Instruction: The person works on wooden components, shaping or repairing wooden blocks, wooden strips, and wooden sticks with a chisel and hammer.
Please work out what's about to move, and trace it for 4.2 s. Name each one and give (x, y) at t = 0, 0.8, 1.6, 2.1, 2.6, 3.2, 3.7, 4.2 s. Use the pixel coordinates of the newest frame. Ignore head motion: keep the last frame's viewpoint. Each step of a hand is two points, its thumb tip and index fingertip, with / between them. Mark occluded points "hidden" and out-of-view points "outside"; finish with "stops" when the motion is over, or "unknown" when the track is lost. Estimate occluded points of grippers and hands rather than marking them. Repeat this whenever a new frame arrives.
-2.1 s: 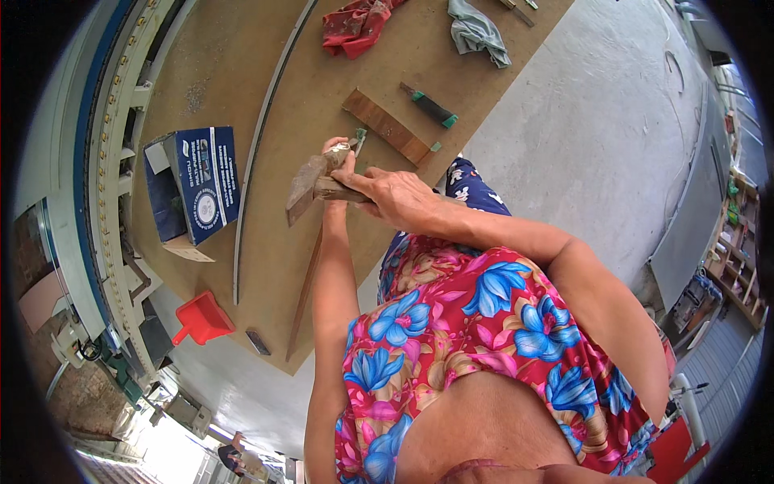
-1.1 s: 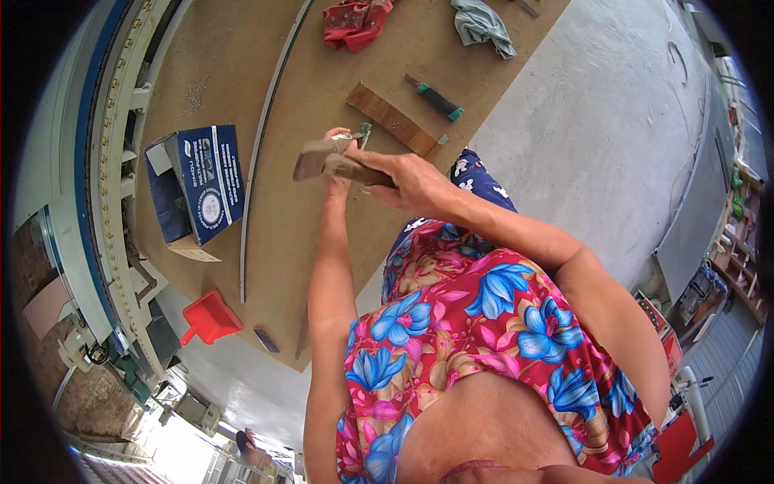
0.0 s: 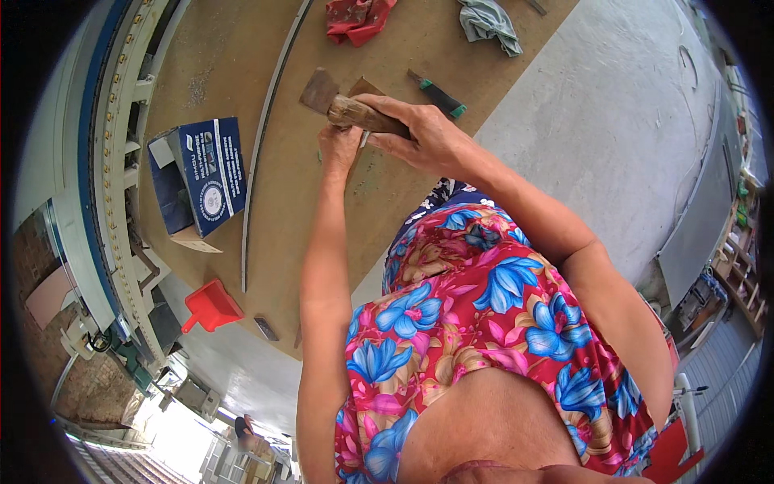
hammer with wooden handle: (370, 117) (373, 116) (397, 102) (409, 95) (378, 97) (376, 88) (370, 88) (381, 83)
chisel with wooden handle: (340, 125) (343, 121) (335, 103) (338, 105) (344, 109) (343, 104) (345, 106) (355, 100)
left hand: (361, 120)/(355, 115) (364, 115)/(356, 111) (355, 110)/(345, 107) (358, 111)/(347, 108) (361, 113)/(350, 104) (357, 112)/(345, 105) (359, 109)/(348, 103) (364, 108)/(353, 98)
right hand: (376, 140)/(360, 104) (376, 134)/(362, 104) (398, 119)/(390, 87) (414, 115)/(407, 89) (380, 113)/(371, 81) (374, 104)/(364, 76) (374, 102)/(365, 77) (379, 97)/(372, 72)

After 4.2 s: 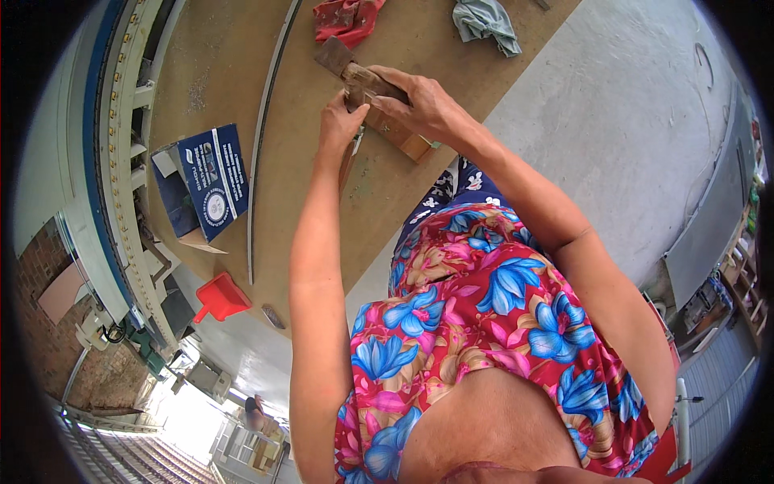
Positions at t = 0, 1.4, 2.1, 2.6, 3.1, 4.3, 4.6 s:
hammer with wooden handle: (377, 85) (393, 120) (369, 188) (382, 207) (387, 199) (382, 193) (383, 185)
chisel with wooden handle: (356, 97) (320, 143) (348, 157) (359, 166) (358, 158) (359, 127) (355, 137)
left hand: (364, 105)/(353, 94) (338, 140)/(331, 134) (358, 163)/(348, 149) (372, 159)/(360, 144) (368, 155)/(358, 142) (366, 133)/(366, 120) (362, 145)/(360, 129)
right hand: (376, 100)/(368, 72) (400, 135)/(391, 103) (387, 199)/(355, 164) (398, 216)/(371, 196) (407, 212)/(383, 188) (401, 206)/(376, 182) (400, 199)/(378, 171)

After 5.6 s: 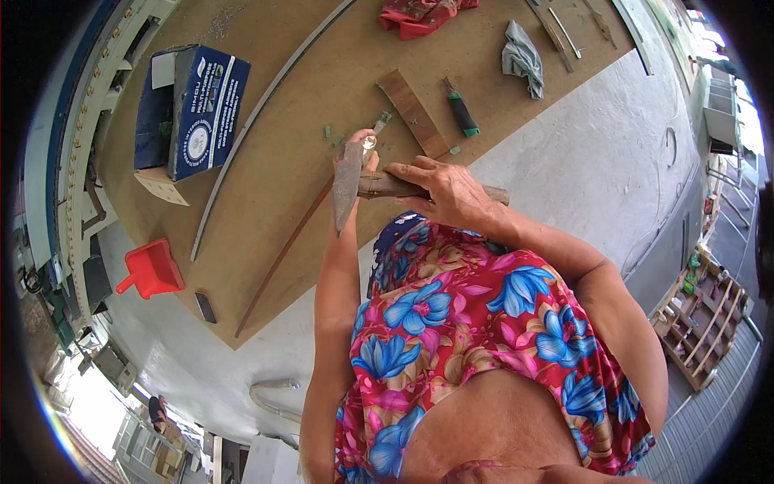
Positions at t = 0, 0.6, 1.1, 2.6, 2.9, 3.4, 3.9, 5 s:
hammer with wooden handle: (395, 185) (405, 177) (401, 196) (427, 153) (463, 129) (483, 120) (479, 95) (515, 93)
chisel with wooden handle: (366, 145) (373, 142) (371, 146) (361, 141) (359, 102) (341, 113) (338, 157) (442, 98)
left hand: (376, 149)/(368, 134) (374, 156)/(372, 138) (379, 148)/(377, 131) (374, 139)/(369, 126) (375, 108)/(368, 98) (358, 125)/(339, 124) (356, 156)/(341, 167) (372, 162)/(362, 148)
right hand: (409, 204)/(394, 168) (417, 195)/(403, 162) (414, 215)/(399, 185) (429, 173)/(430, 155) (451, 147)/(456, 143) (472, 132)/(476, 120) (475, 108)/(484, 92) (465, 54)/(463, 64)

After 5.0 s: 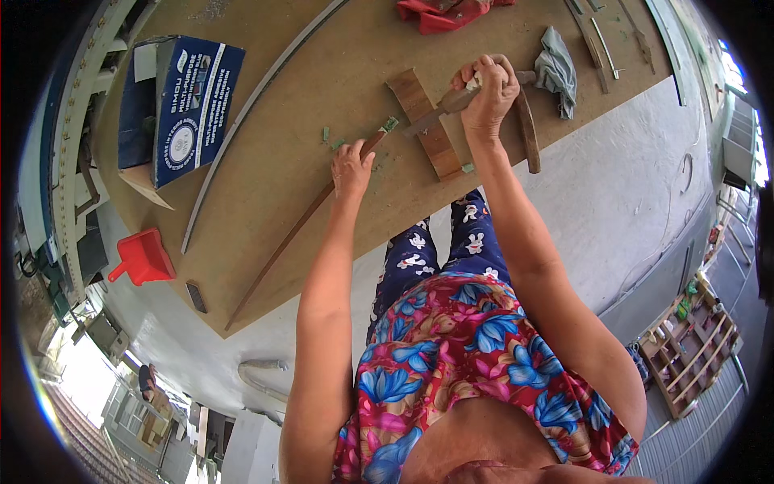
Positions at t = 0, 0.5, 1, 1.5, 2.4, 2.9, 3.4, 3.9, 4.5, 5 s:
chisel with wooden handle: (450, 105) (436, 82) (462, 92) (406, 179) (452, 107) (430, 120) (431, 126) (451, 140) (540, 79) (534, 97)
left hand: (370, 156)/(360, 141) (386, 157)/(378, 144) (387, 156)/(378, 143) (379, 158)/(370, 146) (380, 151)/(372, 139) (381, 150)/(373, 139) (382, 150)/(374, 138) (377, 153)/(369, 139) (335, 188)/(327, 176) (330, 190)/(320, 180)
right hand: (481, 58)/(478, 68) (460, 57)/(459, 72) (507, 57)/(495, 68) (385, 200)/(385, 189) (437, 80)/(446, 87) (418, 109)/(428, 110) (414, 118)/(424, 118) (406, 139)/(418, 139) (517, 71)/(527, 60) (456, 149)/(475, 127)

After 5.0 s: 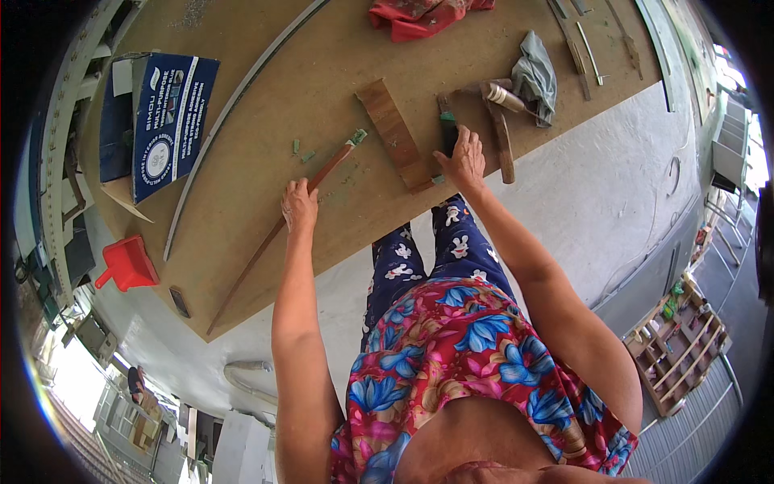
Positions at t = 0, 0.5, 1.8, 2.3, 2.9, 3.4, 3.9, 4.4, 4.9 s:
long thin brown wooden strip: (276, 229) (287, 231) (301, 232) (301, 235) (301, 241) (300, 245) (302, 248) (301, 253) (300, 241)
green and black utility knife: (449, 131) (423, 164) (443, 144) (432, 153) (437, 148) (433, 149) (440, 142) (430, 131) (464, 93)
left hand: (314, 191)/(304, 182) (333, 179)/(325, 163) (358, 164)/(355, 145) (351, 170)/(347, 150) (345, 174)/(340, 154) (347, 173)/(342, 154) (355, 163)/(347, 147) (353, 167)/(348, 148) (361, 155)/(355, 142)
right hand: (441, 149)/(460, 127) (420, 173)/(431, 158) (437, 148)/(439, 145) (427, 154)/(429, 154) (424, 153)/(438, 146) (421, 154)/(433, 142) (428, 143)/(440, 133) (426, 131)/(438, 120) (441, 97)/(450, 93)

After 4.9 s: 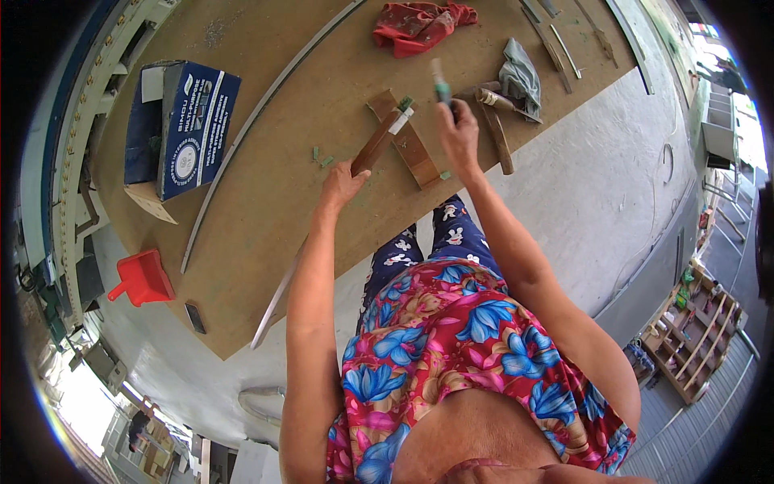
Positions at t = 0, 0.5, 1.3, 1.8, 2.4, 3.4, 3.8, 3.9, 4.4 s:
long thin brown wooden strip: (308, 237) (305, 220) (303, 230) stops
green and black utility knife: (446, 102) (451, 136) (449, 143) stops
wood-grain block with green edge: (405, 138) (405, 138) (419, 141) (396, 127) (404, 127) (387, 124) (391, 118) stops
left hand: (363, 172)/(357, 161) (339, 166)/(331, 155) (339, 172)/(332, 158) (342, 176)/(335, 161) (340, 176)/(334, 161) (338, 177)/(331, 163) (336, 177)/(329, 162) (336, 178)/(328, 163) (331, 182)/(324, 167)
right hand: (430, 111)/(438, 108) (451, 154)/(462, 140) (433, 152)/(425, 157) (425, 151)/(426, 134) (433, 154)/(431, 135) (418, 148)/(416, 131) (418, 143)/(421, 129) (418, 145)/(423, 132) (414, 140)/(427, 130)

